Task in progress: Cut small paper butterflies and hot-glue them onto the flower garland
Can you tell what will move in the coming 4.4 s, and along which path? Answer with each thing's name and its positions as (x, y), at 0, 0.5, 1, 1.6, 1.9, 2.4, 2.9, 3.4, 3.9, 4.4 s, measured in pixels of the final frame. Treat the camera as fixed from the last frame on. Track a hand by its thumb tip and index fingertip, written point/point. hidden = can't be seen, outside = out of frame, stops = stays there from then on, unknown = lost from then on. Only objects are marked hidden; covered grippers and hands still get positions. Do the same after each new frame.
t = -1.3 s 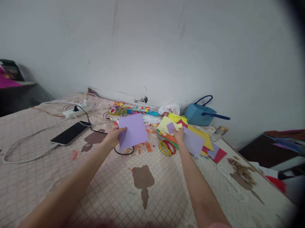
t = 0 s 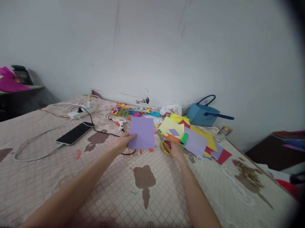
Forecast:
large purple paper square: (142, 133) (142, 133) (143, 137) (144, 135) (143, 132) (140, 131) (129, 119) (131, 121) stops
scissors with yellow and red handles: (165, 146) (170, 139) (165, 142) (164, 143) (164, 143) (163, 144) (150, 155) stops
left hand: (137, 135)/(137, 135) (138, 136)/(138, 135) (131, 127)/(139, 131) (131, 126)/(141, 131) (137, 135)/(138, 134) (137, 135)/(137, 132) (125, 124)/(125, 122) (127, 126)/(127, 123) stops
right hand: (165, 146)/(169, 145) (163, 138)/(162, 137) (155, 143)/(155, 142) (155, 143)/(156, 142) (157, 141)/(157, 141) (155, 143)/(155, 142) (146, 151)/(143, 155) (145, 151)/(143, 156) (146, 149)/(143, 155) (145, 149)/(146, 157)

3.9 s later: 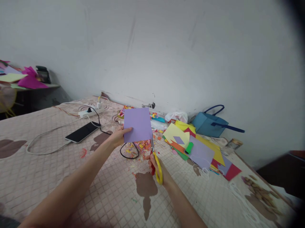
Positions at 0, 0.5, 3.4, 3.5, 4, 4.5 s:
large purple paper square: (138, 125) (138, 125) (144, 133) (144, 133) (144, 133) (145, 135)
left hand: (134, 130)/(134, 127) (134, 130)/(134, 127) (140, 137)/(140, 135) (141, 137)/(140, 135) (141, 138)/(140, 136) (142, 139)/(141, 137)
right hand: (151, 155)/(147, 161) (150, 155)/(150, 163) (154, 152)/(152, 161) stops

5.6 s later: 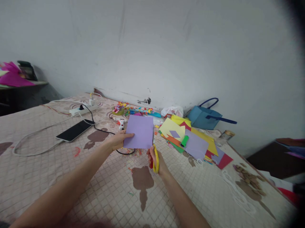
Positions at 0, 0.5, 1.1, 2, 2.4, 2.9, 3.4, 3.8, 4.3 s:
right hand: (152, 145)/(147, 154) (152, 144)/(149, 154) (153, 142)/(153, 154) (154, 143)/(150, 154) (154, 144)/(150, 155) (155, 143)/(151, 153) (153, 144)/(150, 155) (153, 144)/(150, 156) (153, 144)/(152, 158)

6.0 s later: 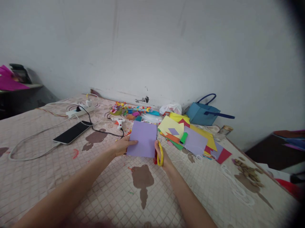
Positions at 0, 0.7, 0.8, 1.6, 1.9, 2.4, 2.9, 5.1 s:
large purple paper square: (142, 139) (135, 130) (135, 130) (141, 140) (149, 144) (143, 141) (143, 136) (134, 134)
scissors with yellow and red handles: (159, 149) (164, 146) (164, 147) (168, 149) (168, 149) (168, 149) (168, 149) hidden
left hand: (140, 142)/(141, 139) (133, 134)/(133, 132) (132, 134)/(132, 132) (136, 133)/(139, 134) (140, 139)/(141, 137) (134, 131)/(134, 132) (139, 139)/(139, 137) (131, 134)/(131, 132)
right hand: (156, 140)/(153, 153) (162, 147)/(165, 146) (164, 147)/(166, 145) (150, 146)/(150, 144) (141, 153)/(139, 154) (155, 143)/(153, 143) unknown

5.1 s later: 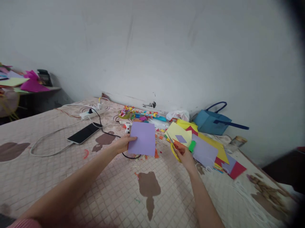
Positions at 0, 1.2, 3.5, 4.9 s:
large purple paper square: (142, 139) (144, 136) (138, 127) (140, 130)
left hand: (140, 139)/(140, 136) (141, 140)/(141, 137) (134, 133)/(135, 129) (136, 135)/(137, 131)

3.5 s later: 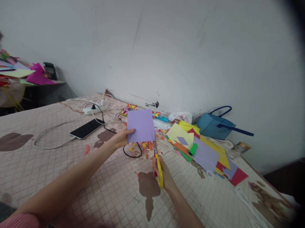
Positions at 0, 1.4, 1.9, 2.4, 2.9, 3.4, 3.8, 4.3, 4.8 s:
large purple paper square: (141, 126) (143, 129) (143, 130) (144, 131) (144, 130) (145, 133) (146, 135) stops
left hand: (137, 131)/(138, 127) (139, 134)/(140, 130) (139, 136)/(140, 132) (139, 136)/(141, 131) (140, 136)/(141, 132) (141, 138)/(142, 134) (142, 140)/(143, 137) stops

